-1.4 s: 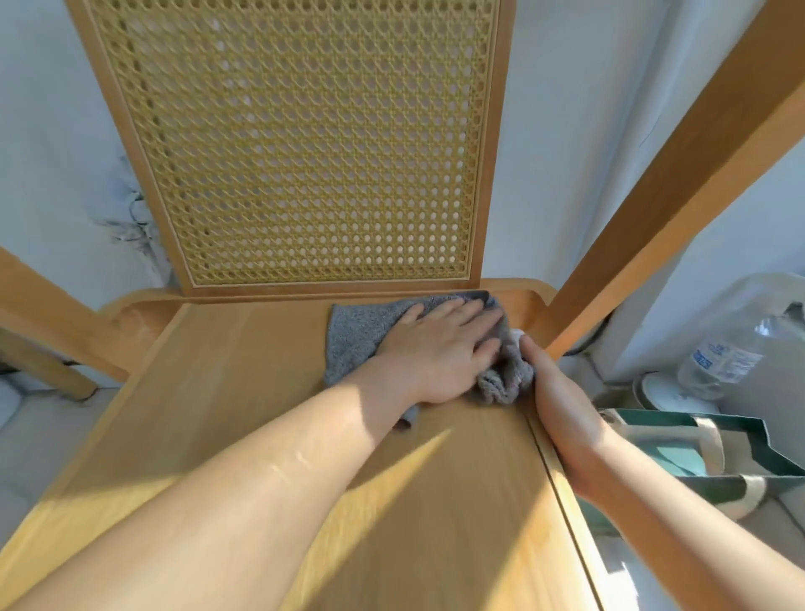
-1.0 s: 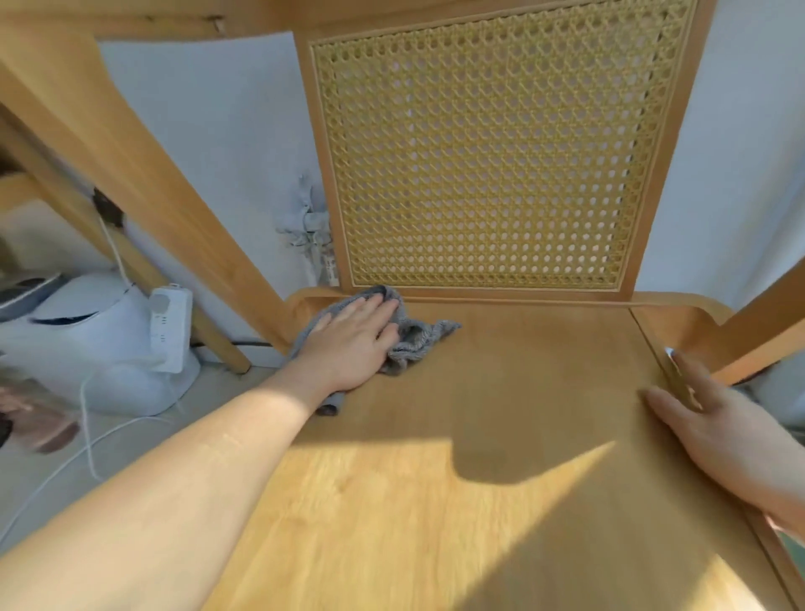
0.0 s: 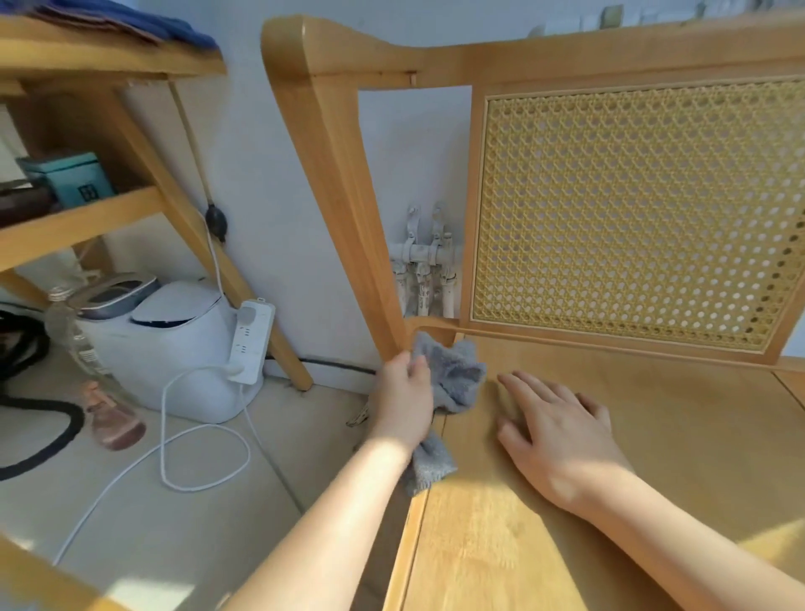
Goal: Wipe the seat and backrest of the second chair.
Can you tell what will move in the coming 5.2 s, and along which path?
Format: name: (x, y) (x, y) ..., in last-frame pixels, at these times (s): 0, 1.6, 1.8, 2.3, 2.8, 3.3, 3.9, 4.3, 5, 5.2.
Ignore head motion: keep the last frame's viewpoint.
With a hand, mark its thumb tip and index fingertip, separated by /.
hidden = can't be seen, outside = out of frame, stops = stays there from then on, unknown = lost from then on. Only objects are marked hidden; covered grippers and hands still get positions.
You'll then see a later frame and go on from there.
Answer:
gray cleaning cloth: (438, 397) (360, 34) (379, 32) (372, 55) (451, 89) (526, 138) (531, 112) (706, 135) (756, 109) (747, 126)
left hand: (418, 358)/(420, 384) (329, 217)/(339, 206) (344, 210)/(367, 198) (341, 216)/(372, 216) (293, 21)/(341, 18) outside (509, 27)/(486, 69) (500, 32)/(487, 74) (638, 48)/(614, 38) (637, 45)/(611, 34)
right hand: (500, 411)/(495, 364) (323, 10)/outside (347, 1)/outside (370, 27)/(373, 12) (461, 64)/(466, 45) (560, 142)/(546, 137) (531, 113)/(523, 96) (740, 129)/(736, 99) (692, 135)/(745, 73) (736, 106)/(747, 63)

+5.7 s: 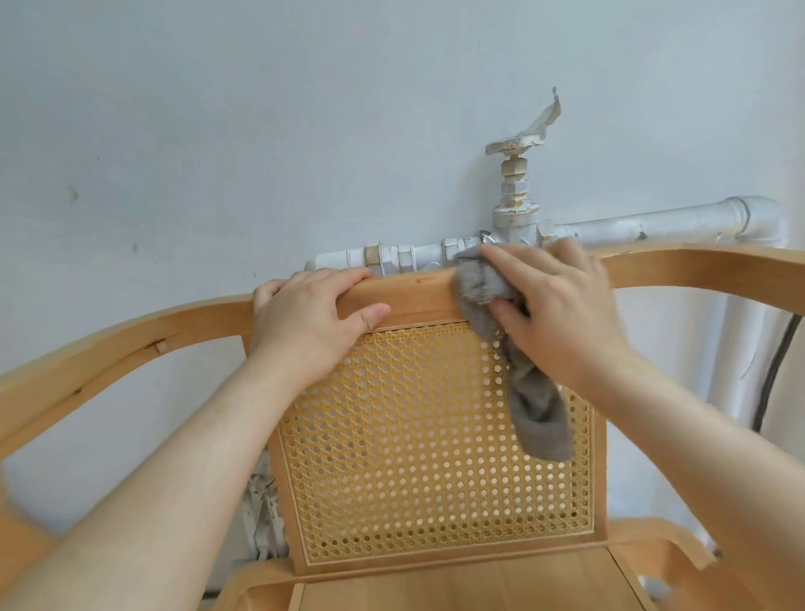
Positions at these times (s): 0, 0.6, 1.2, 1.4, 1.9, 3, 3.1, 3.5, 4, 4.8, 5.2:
gray cleaning cloth: (513, 346) (483, 322) (418, 350) (437, 424) (329, 368) (445, 352) (467, 345) (564, 331) (558, 339) (328, 422) (502, 389)
left hand: (387, 294)/(371, 262) (382, 298)/(367, 264) (318, 306)/(349, 267) (363, 302)/(393, 260) (283, 332)/(286, 285) (500, 303)/(501, 252) (537, 286)/(518, 244) (589, 331)/(619, 291) (556, 331)/(593, 285) (302, 408)/(307, 349) (533, 416)/(565, 376)
right hand: (492, 297)/(484, 249) (443, 321)/(430, 264) (332, 338)/(346, 274) (366, 355)/(345, 307) (475, 287)/(466, 264) (585, 419)/(606, 377) (574, 425)/(585, 420) (576, 418)/(597, 422) (585, 428)/(593, 438) stops

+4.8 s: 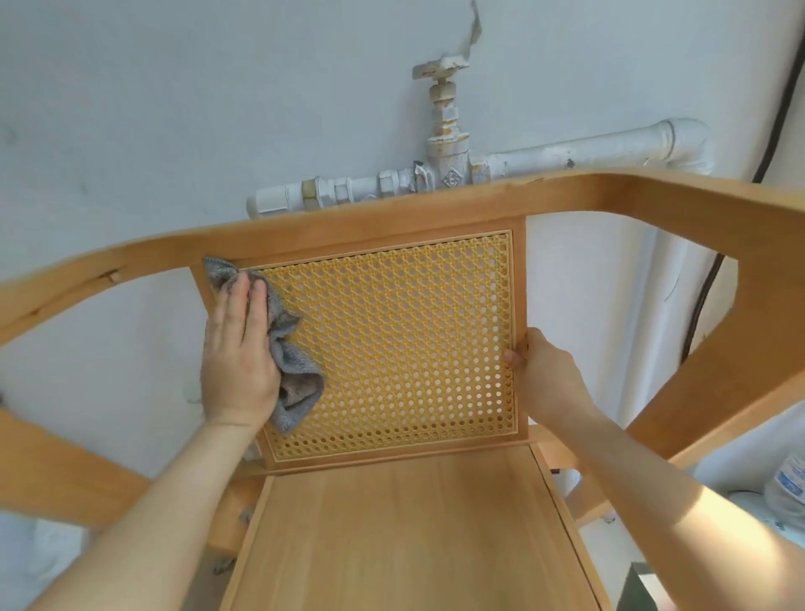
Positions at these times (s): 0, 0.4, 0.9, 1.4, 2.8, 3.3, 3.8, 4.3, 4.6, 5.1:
gray cleaning cloth: (277, 346) (433, 314) (360, 374) (429, 323) (458, 304) (284, 291) (287, 283) (389, 310) (320, 320) (456, 315)
left hand: (253, 334)/(252, 281) (458, 336)/(491, 301) (351, 344)/(361, 310) (297, 254)/(289, 219) (297, 224)/(305, 210) (203, 234)/(224, 228) (185, 249)/(216, 213) (184, 269)/(211, 214) (188, 273)/(210, 218) (196, 277)/(215, 225)
right hand: (511, 345)/(516, 354) (510, 347)/(519, 354) (468, 361)/(495, 316) (421, 239)/(404, 222) (454, 253)/(453, 234) (215, 289)/(206, 282) (228, 271)/(218, 258) (382, 304)/(367, 293) (293, 335)/(274, 309) (433, 323)/(419, 278)

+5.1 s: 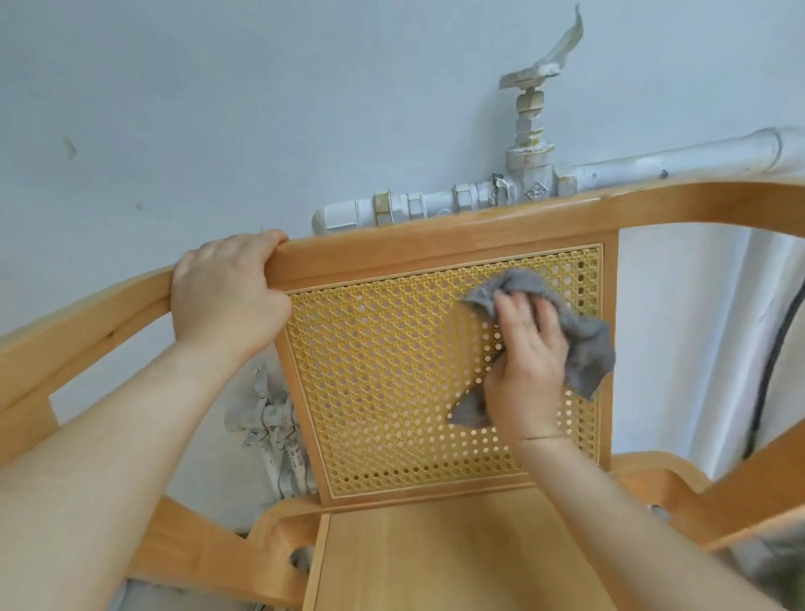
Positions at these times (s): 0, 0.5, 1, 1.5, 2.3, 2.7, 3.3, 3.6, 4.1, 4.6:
gray cleaning cloth: (541, 338) (531, 313) (562, 312) (566, 350) (492, 403) (478, 331) (364, 355) (393, 467) (546, 470) outside
left hand: (267, 296)/(283, 241) (276, 298)/(271, 234) (300, 367)/(286, 369) (298, 387)/(302, 389) (298, 387)/(309, 379) (299, 390)/(313, 385) (301, 389)/(300, 378) (288, 387)/(327, 388) (285, 395)/(293, 388) (345, 440)/(309, 397)
right hand: (514, 346)/(496, 298) (540, 323)/(509, 289) (591, 291)/(559, 271) (556, 332)/(536, 325) (463, 417)/(433, 395) (449, 309)/(428, 267) (358, 327)/(327, 296) (357, 487)/(330, 458) (533, 477)/(493, 459) outside

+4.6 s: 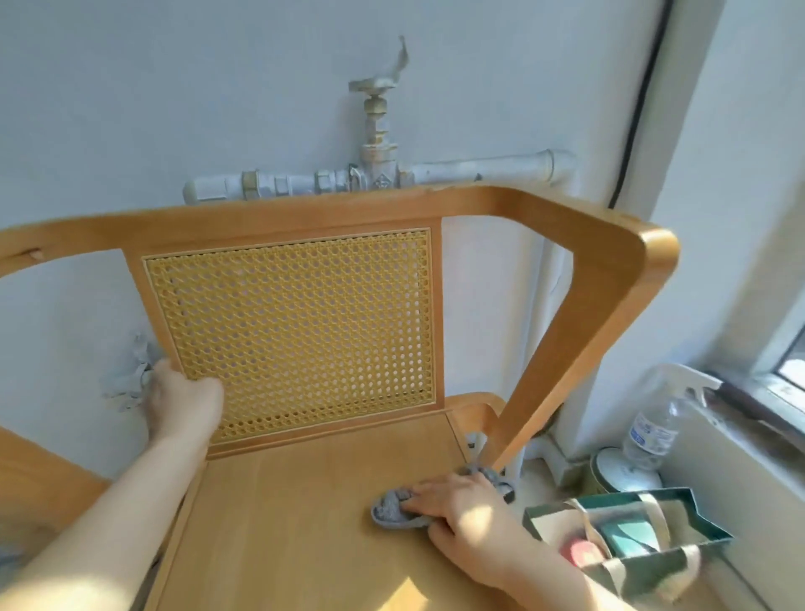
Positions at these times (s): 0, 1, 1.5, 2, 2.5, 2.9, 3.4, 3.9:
gray cleaning cloth: (434, 501) (547, 399) (577, 381) (614, 359) (616, 398) (575, 353) (545, 362) (530, 375)
left hand: (214, 387)/(182, 353) (569, 263)/(597, 295) unknown
right hand: (432, 519)/(399, 504) (551, 401)/(553, 372) unknown

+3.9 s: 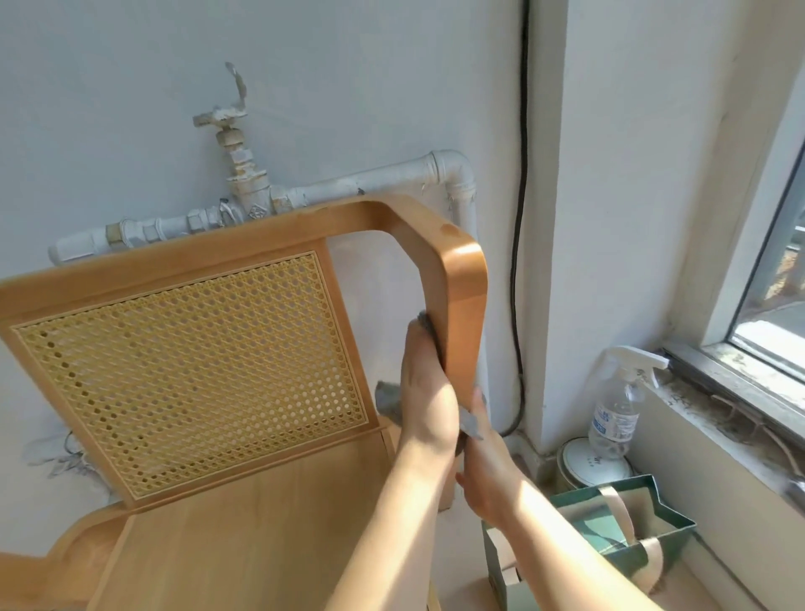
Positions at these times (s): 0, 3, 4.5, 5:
gray cleaning cloth: (425, 397) (455, 285) (468, 269) (456, 291)
left hand: (428, 326)/(460, 343) (446, 249)/(437, 226) (441, 222)/(431, 208) (393, 221)/(408, 222)
right hand: (465, 387)/(437, 404) (474, 264)/(442, 242) (382, 190)/(409, 173) (403, 199)/(399, 217)

